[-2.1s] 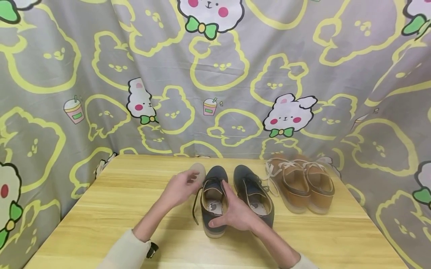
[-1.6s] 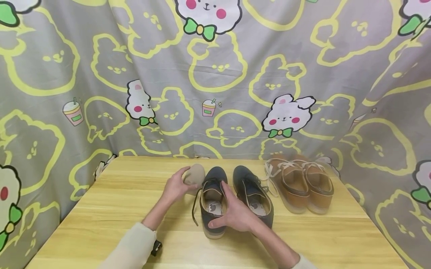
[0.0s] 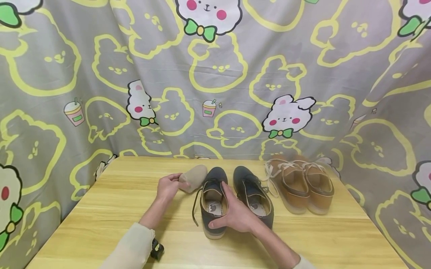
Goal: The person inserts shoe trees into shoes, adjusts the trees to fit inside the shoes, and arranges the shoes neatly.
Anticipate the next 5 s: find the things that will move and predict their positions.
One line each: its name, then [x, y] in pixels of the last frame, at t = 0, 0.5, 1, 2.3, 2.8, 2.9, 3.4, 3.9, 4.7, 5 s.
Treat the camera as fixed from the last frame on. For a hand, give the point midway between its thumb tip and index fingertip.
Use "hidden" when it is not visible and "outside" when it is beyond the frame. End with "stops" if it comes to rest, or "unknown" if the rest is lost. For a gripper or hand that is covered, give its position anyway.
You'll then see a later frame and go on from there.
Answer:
beige shoe tree: [193, 178] [191, 175] [196, 168] [214, 163] [211, 165] [211, 165] [210, 164] [209, 163] [213, 165] [216, 166]
left hand: [185, 180] [181, 176] [184, 168] [200, 164] [196, 166] [196, 166] [195, 165] [194, 165] [198, 166] [201, 168]

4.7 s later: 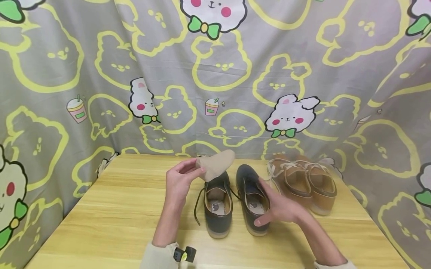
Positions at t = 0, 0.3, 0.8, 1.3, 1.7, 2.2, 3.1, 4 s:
beige shoe tree: [216, 164] [219, 165] [222, 168] [225, 171] [231, 180] [241, 191] [251, 198] [255, 197]
left hand: [201, 165] [204, 167] [207, 168] [210, 170] [216, 175] [227, 185] [249, 187] [258, 190]

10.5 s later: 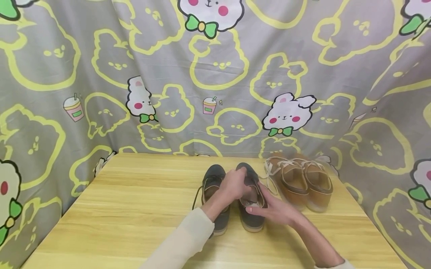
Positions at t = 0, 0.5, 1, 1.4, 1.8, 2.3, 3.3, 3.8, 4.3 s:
left hand: [248, 184] [248, 185] [249, 184] [250, 183] [250, 181] [248, 182] [249, 181] [246, 181] [218, 170]

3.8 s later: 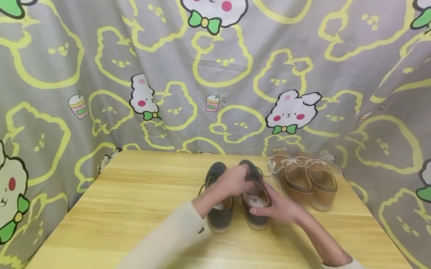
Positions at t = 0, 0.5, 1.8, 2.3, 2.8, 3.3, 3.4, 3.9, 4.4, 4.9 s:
black lace-up shoe: [219, 199] [219, 199] [218, 198] [218, 198] [220, 195] [235, 180] [238, 179] [245, 178] stops
black lace-up shoe: [255, 195] [254, 195] [244, 198] [243, 197] [244, 195] [259, 180] [261, 178] [267, 177] [265, 178] [264, 179]
left hand: [249, 179] [221, 168] [213, 193] [214, 196] [214, 192] [229, 180] [233, 179] [240, 176] stops
right hand: [256, 192] [258, 191] [252, 194] [253, 196] [255, 193] [269, 178] [272, 176] [278, 173] [275, 175] [275, 176]

